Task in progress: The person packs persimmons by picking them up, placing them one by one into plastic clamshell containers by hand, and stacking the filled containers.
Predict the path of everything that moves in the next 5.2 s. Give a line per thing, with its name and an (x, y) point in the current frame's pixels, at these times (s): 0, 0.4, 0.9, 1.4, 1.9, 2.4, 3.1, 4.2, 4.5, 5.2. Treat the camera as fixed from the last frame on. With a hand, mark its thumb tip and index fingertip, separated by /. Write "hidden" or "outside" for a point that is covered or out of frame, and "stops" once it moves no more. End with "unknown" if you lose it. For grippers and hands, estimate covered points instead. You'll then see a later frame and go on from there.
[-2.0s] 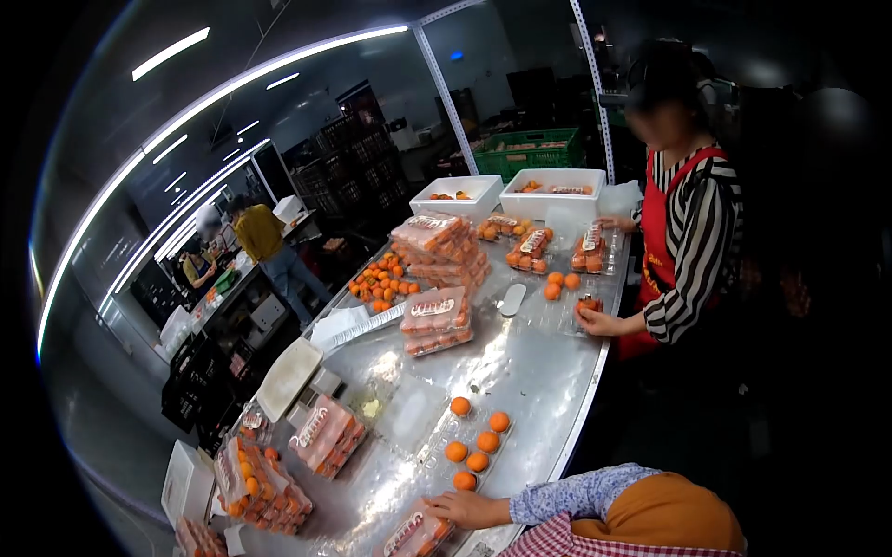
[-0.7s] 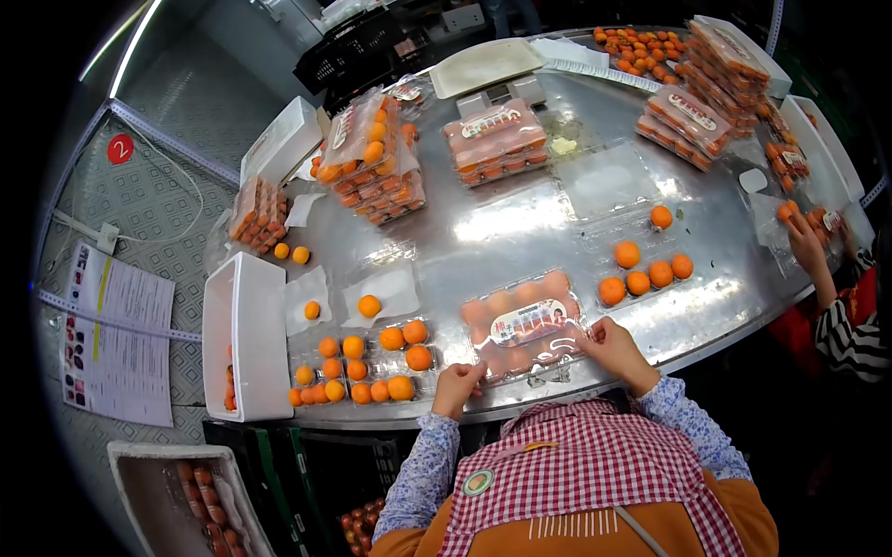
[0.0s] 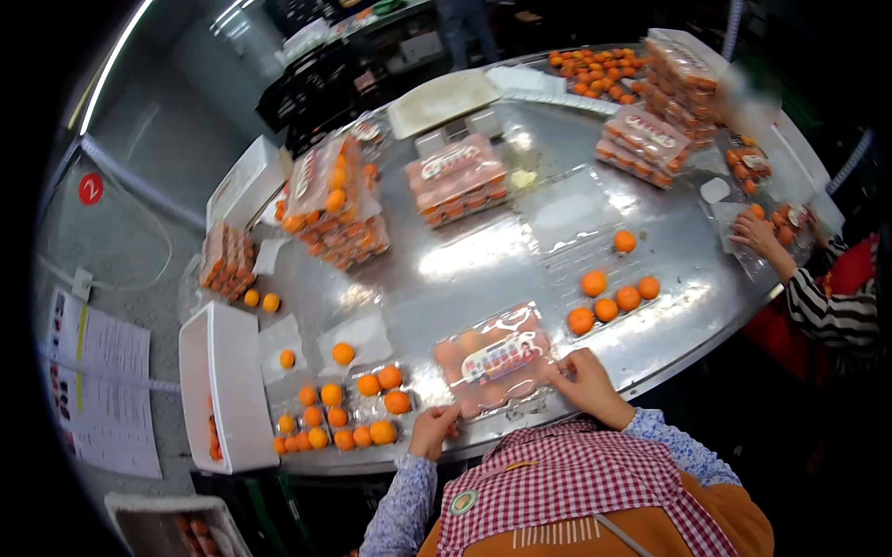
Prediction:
clear plastic clamshell container with label: (495, 361) (497, 358) (498, 356) (498, 358) (495, 359) (490, 355) (491, 355) (484, 350) (482, 361) (477, 314)
left hand: (458, 407)/(458, 414) (456, 407)/(457, 416) (462, 409)/(456, 414) (468, 415)/(457, 414) (469, 420)/(456, 415) (482, 415)/(490, 413) (488, 410)/(494, 408) (492, 403)/(501, 403) (495, 404)/(504, 406) (467, 407)/(475, 405)
right hand: (551, 376)/(569, 372) (543, 379)/(545, 379) (539, 377)/(532, 376) (518, 384)/(507, 390) (519, 382)/(509, 389) (514, 377)/(502, 383) (518, 381)/(506, 384) (479, 360)/(471, 370) (468, 288)/(458, 299) (479, 193)/(483, 195)

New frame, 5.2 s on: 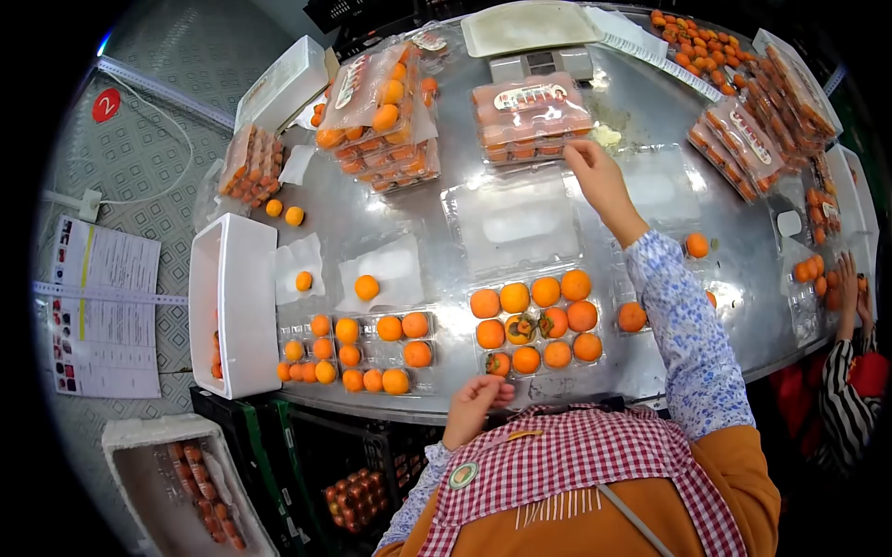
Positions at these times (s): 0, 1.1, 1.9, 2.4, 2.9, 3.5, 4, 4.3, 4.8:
left hand: (494, 383)/(503, 380) (483, 261)/(489, 247) (481, 255)/(488, 238) (478, 250)/(485, 234) (479, 260)/(487, 244) (474, 268)/(483, 256) (477, 314)/(472, 296) (501, 392)/(484, 366) (509, 379)/(489, 360)
right hand: (567, 148)/(568, 149) (657, 368)/(653, 360) (639, 389)/(640, 387) (632, 392)/(632, 392) (632, 376)/(632, 372) (562, 242)/(560, 223) (574, 248)/(572, 235) (578, 256)/(577, 244) (578, 256)/(576, 247)

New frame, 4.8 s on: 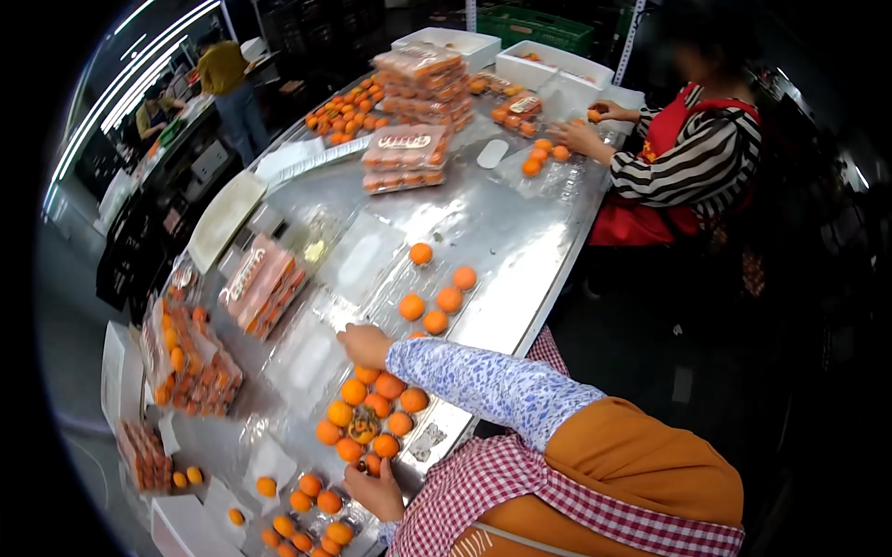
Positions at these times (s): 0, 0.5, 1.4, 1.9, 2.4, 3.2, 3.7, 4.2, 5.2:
small orange persimmon with green calyx: (371, 464) (353, 472) (305, 375) (298, 377) (296, 385) stops
orange persimmon: (329, 432) (329, 432) (329, 432) (329, 432) (329, 432) (332, 433) (334, 437) (326, 442) (405, 421)
left hand: (385, 463)/(358, 463) (358, 469)/(341, 472) (287, 373)/(299, 367) (288, 377)/(278, 369) (322, 442)/(307, 429) (334, 441)/(326, 421) (338, 445)/(326, 429) (333, 451)/(318, 434) (395, 430)/(384, 416)
right hand: (351, 347)/(346, 342) (350, 344)/(347, 342) (347, 345)/(346, 342) (341, 345)/(338, 341) (393, 513)/(369, 516) outside (398, 472)/(389, 465) (391, 463)/(380, 456) (400, 449)/(383, 397)

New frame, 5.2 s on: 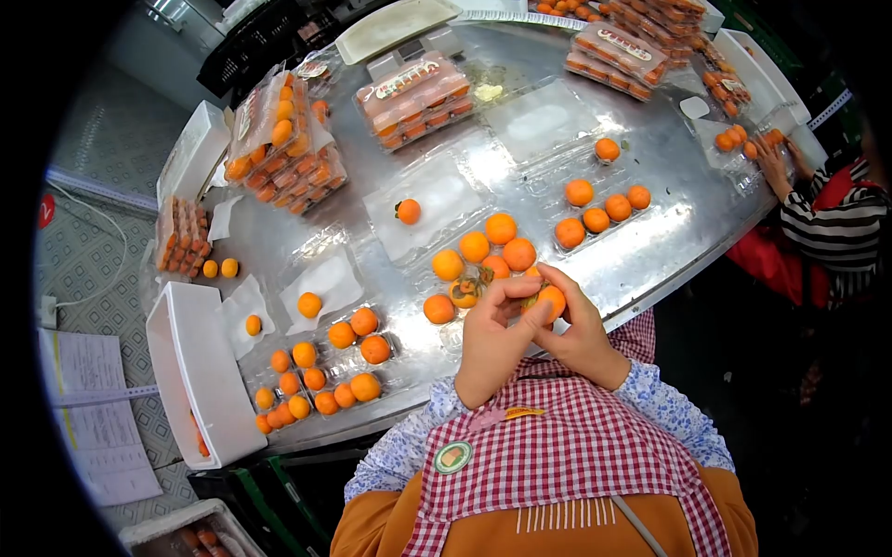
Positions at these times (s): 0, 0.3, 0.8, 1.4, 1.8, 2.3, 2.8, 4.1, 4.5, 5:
orange persimmon: (546, 302) (542, 302) (529, 288) (535, 289) (536, 289) (501, 317) (317, 370) (331, 369) stops
orange persimmon: (439, 309) (439, 309) (439, 309) (439, 309) (439, 309) (439, 309) (439, 309) (437, 310) (469, 319) (506, 307)
left hand: (544, 307)/(537, 285) (512, 283)/(520, 279) (511, 289)/(524, 269) (503, 285)/(534, 279) (507, 290)/(524, 280) (491, 317)/(505, 299) (327, 367)/(303, 362) (444, 326)/(426, 290) (469, 337)/(452, 293) (489, 326)/(481, 295)
right hand: (525, 330)/(543, 264) (525, 334)/(538, 269) (543, 309)/(550, 265) (536, 316)/(543, 264) (534, 311)/(541, 267) (509, 332)/(500, 295) (502, 339)/(494, 331) (513, 332)/(506, 324) (503, 321)/(483, 328) (509, 331)/(505, 285)

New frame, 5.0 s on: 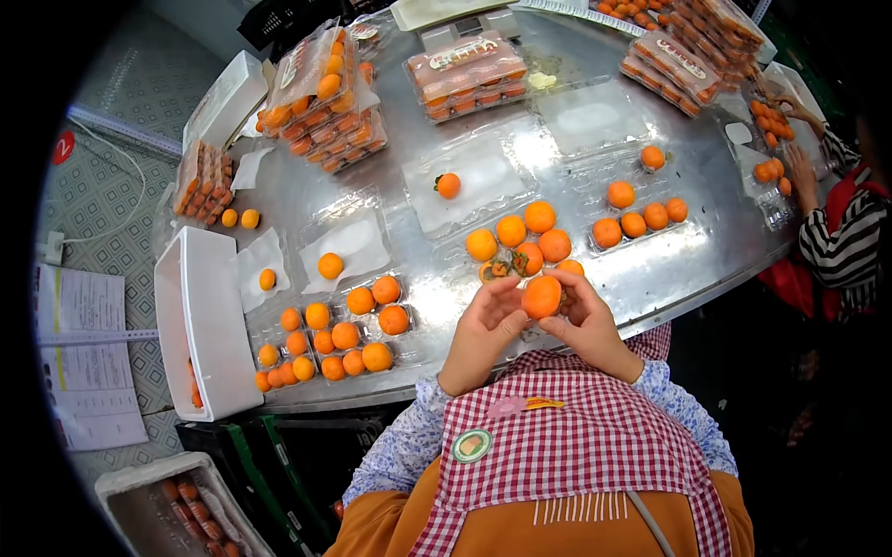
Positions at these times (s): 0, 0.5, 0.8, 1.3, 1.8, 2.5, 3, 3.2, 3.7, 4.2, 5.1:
orange persimmon: (541, 297) (541, 294) (541, 294) (535, 303) (527, 307) (496, 319) (360, 330) (361, 330) stops
left hand: (523, 313)/(518, 280) (516, 297)/(531, 300) (519, 302)/(531, 298) (534, 321)/(527, 282) (536, 334)/(518, 286) (506, 340)/(478, 303) (372, 329)/(343, 329) (373, 327)/(344, 332) (470, 270)/(466, 232) (481, 268)/(488, 234) (548, 272)/(544, 237)
right hand: (543, 321)/(544, 273) (552, 302)/(548, 276) (543, 314)/(545, 276) (536, 330)/(540, 283) (540, 326)/(539, 286) (535, 313)/(525, 304) (529, 324)/(523, 320) (533, 321)/(527, 316) (529, 324)/(526, 322) (540, 311)/(536, 309) (549, 309)/(544, 306)

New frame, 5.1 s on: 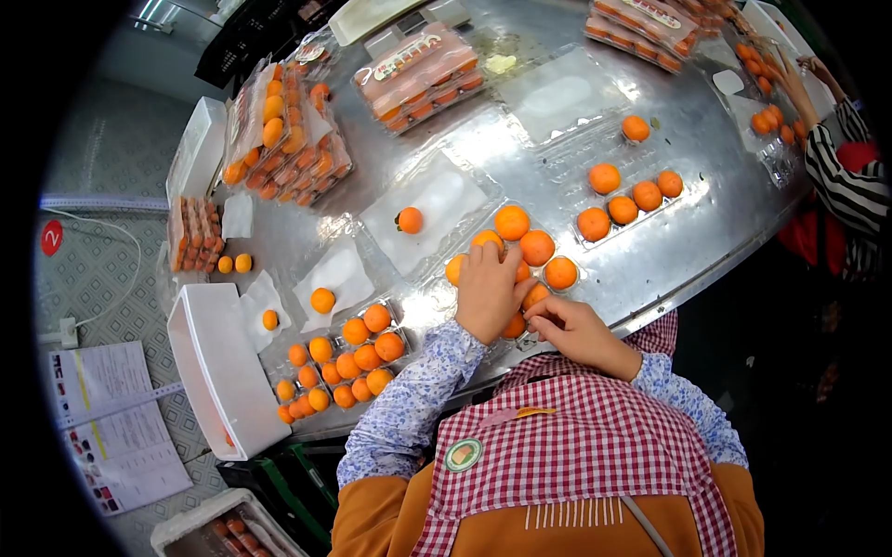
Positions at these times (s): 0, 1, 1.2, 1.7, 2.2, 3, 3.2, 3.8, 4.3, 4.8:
orange persimmon with leafy calyx: (517, 272) (502, 270) (520, 300) (526, 309) (520, 313) (519, 313) (516, 319) (484, 340) (400, 370) (334, 339)
left hand: (530, 281)/(520, 246) (503, 286)/(490, 252) (516, 323)/(501, 274) (530, 336)/(516, 290) (489, 313)/(505, 295) (497, 335)/(491, 298) (507, 343)/(496, 300) (485, 372)/(451, 331) (403, 388)/(377, 359) (337, 356)/(329, 329)
right hand: (534, 323)/(530, 318) (547, 306)/(535, 305) (542, 311)/(517, 295) (540, 325)/(525, 299) (541, 317)/(520, 307) (529, 342)/(535, 280) (525, 349)/(524, 294) (483, 345)/(478, 332) (422, 379)/(420, 367) (462, 348)/(462, 349)

